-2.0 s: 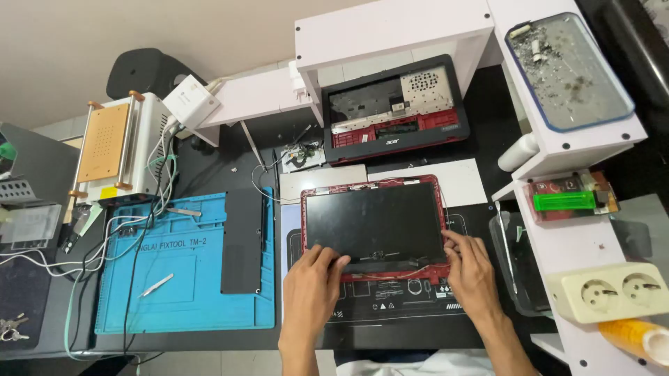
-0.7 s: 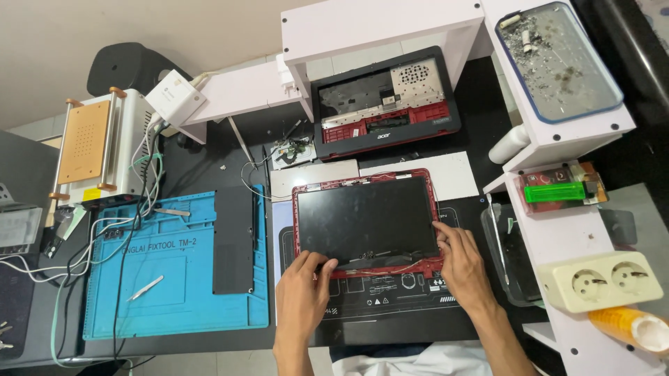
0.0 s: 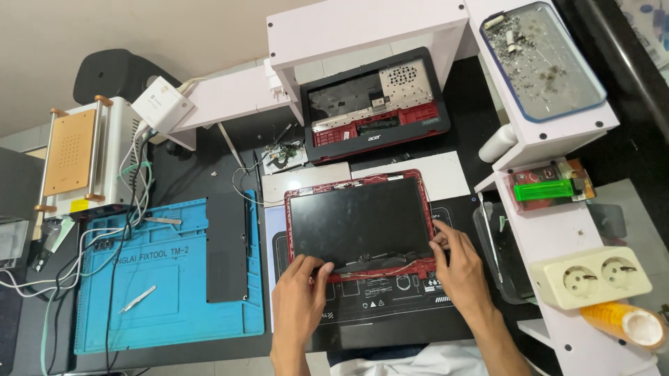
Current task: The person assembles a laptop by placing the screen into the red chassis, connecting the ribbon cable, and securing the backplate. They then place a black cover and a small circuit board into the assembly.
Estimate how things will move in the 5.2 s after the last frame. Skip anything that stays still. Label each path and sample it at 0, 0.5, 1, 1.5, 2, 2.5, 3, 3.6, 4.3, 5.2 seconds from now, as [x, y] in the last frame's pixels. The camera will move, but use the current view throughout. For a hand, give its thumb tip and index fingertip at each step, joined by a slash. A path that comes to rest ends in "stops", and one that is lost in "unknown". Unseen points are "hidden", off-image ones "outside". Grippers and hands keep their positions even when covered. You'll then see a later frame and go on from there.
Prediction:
black laptop LCD panel: [359, 223] [359, 223] [359, 223] [359, 223] [359, 223] [359, 223] [359, 223] [357, 222] [356, 222] [346, 243]
thin black screwdriver: [356, 260] [357, 260] [363, 261] [363, 261] [324, 240] [263, 250] [263, 241] [262, 249] stops
thin display cable with black tape and gold connector: [385, 272] [385, 272] [385, 272] [385, 272] [385, 272] [385, 272] [385, 272] [385, 272] [385, 272] [414, 205]
left hand: [328, 263]/[321, 269] [328, 264]/[322, 269] [343, 264]/[336, 267] [341, 263]/[335, 267] [295, 266]/[295, 270] [262, 277]/[257, 283] [268, 271]/[265, 277] [305, 251]/[290, 241] [300, 254]/[283, 243] [272, 260]/[268, 257]
right hand: [433, 245]/[438, 222] [439, 243]/[432, 221] [396, 259]/[388, 234] [395, 260]/[389, 235] [407, 250]/[411, 227] [412, 240]/[425, 207] [419, 237]/[427, 206] [428, 228]/[455, 191] [428, 223]/[445, 194] [429, 223]/[426, 221]

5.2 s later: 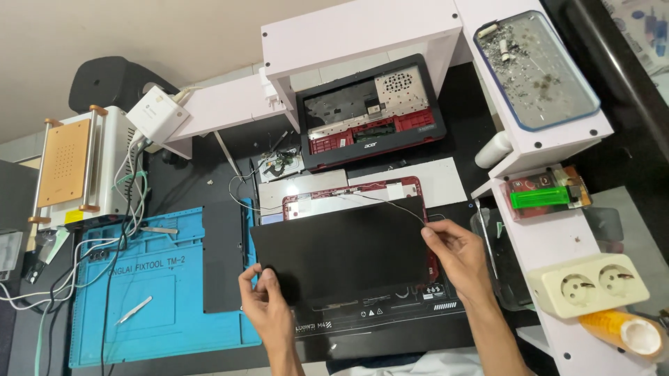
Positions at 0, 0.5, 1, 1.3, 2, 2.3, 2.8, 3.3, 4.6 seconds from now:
black laptop LCD panel: [343, 254] [308, 263] [291, 246] [306, 245] [367, 212] [384, 196] [392, 186] [398, 188] [371, 205]
thin display cable with black tape and gold connector: [410, 214] [415, 254] [411, 239] [417, 236] [351, 277] [346, 272] [329, 277] [348, 278] [339, 263]
left hand: [269, 272]/[264, 269] [238, 292]/[237, 289] [226, 296]/[232, 289] [237, 292]/[240, 285] [308, 291]/[352, 274] [326, 320]/[343, 307] [276, 348]/[279, 326] [300, 323]/[300, 321] [346, 256]/[345, 254]
right hand: [425, 233]/[422, 231] [431, 229]/[426, 235] [405, 253]/[412, 257] [414, 250]/[419, 259] [435, 238]/[428, 223] [448, 230]/[441, 211] [452, 227]/[450, 206] [453, 232]/[458, 208] [433, 233]/[425, 227]

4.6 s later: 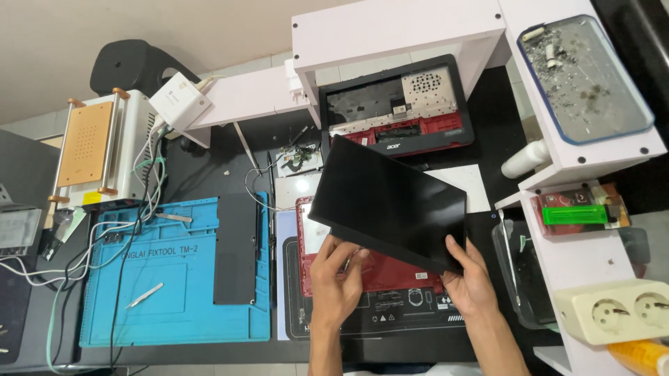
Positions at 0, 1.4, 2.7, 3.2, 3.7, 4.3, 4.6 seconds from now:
black laptop LCD panel: [389, 205] [383, 208] [376, 203] [380, 193] [394, 192] [406, 188] [411, 186]
thin display cable with black tape and gold connector: [353, 261] [367, 265] [358, 258] [350, 251] [344, 245] [366, 241] [365, 239]
left hand: [363, 255]/[362, 253] [367, 247]/[364, 256] [362, 255]/[366, 256] [349, 235]/[357, 239] [349, 228]/[352, 226] [352, 236]/[353, 231] [347, 236]/[349, 232]
right hand: [452, 238]/[444, 231] [447, 240]/[436, 236] [442, 237]/[432, 230] [443, 219]/[430, 208] [455, 218]/[449, 201] [465, 219]/[459, 200] [469, 218]/[464, 199]

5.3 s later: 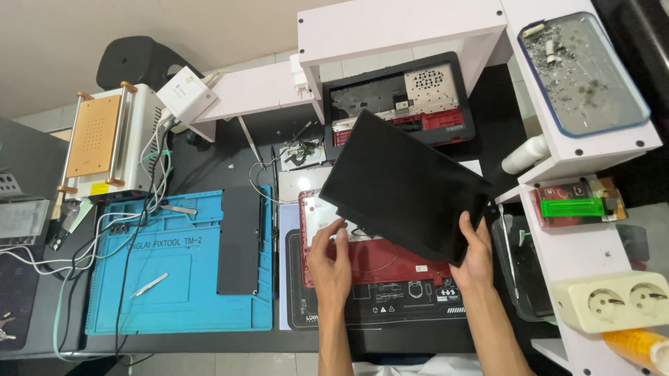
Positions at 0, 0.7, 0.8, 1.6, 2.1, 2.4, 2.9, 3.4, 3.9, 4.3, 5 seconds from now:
black laptop LCD panel: [405, 188] [392, 220] [391, 219] [394, 211] [395, 212] [395, 213] [403, 206] [399, 143] [392, 118] [390, 105] [390, 106]
left hand: [342, 231]/[341, 219] [321, 233]/[320, 225] [319, 234]/[320, 227] [326, 233]/[320, 224] [328, 234]/[322, 225] [328, 234]/[321, 226] [333, 228]/[325, 217] [331, 171]/[322, 166] [329, 141]/[316, 139] [332, 129]/[320, 126] [345, 135]/[320, 124]
right hand: [463, 213]/[462, 192] [451, 220]/[448, 203] [451, 219]/[445, 202] [455, 219]/[454, 193] [454, 220]/[454, 194] [454, 220]/[453, 195] [489, 209]/[470, 189] [472, 150]/[472, 129] [448, 124]/[461, 103] [447, 115]/[459, 94] [449, 119]/[458, 97]

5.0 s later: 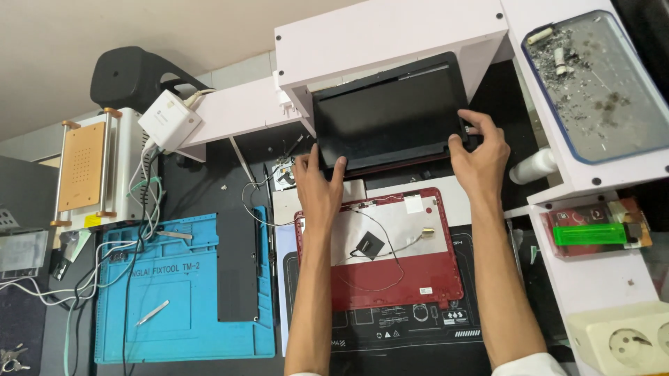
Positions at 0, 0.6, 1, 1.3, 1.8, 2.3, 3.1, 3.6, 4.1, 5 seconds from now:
left hand: [341, 160]/[314, 149] [344, 202]/[328, 181] [367, 263]/[361, 247] [368, 267]/[364, 253] [370, 268]/[365, 262] stops
right hand: [454, 137]/[463, 113] [465, 161]/[469, 146] [393, 264]/[389, 246] [394, 269]/[394, 262] stops

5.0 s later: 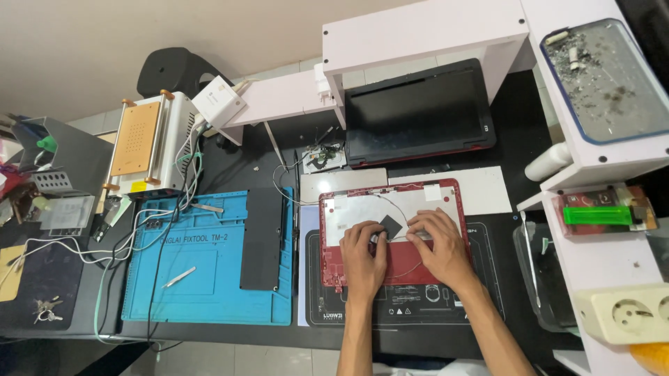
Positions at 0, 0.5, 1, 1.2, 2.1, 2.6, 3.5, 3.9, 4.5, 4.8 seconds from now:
thin display cable with black tape and gold connector: [399, 239] [400, 233] [400, 238] [399, 238] [401, 238] [400, 236] [400, 237] [400, 235] [401, 231] [405, 225]
right hand: [409, 234]/[412, 233] [411, 233]/[413, 230] [406, 239]/[406, 211] [406, 241]/[407, 224] [408, 237]/[410, 223] [409, 238]/[410, 233] [410, 239]/[412, 235] [410, 237]/[413, 233] [414, 231]/[416, 229] [419, 227]/[423, 223]

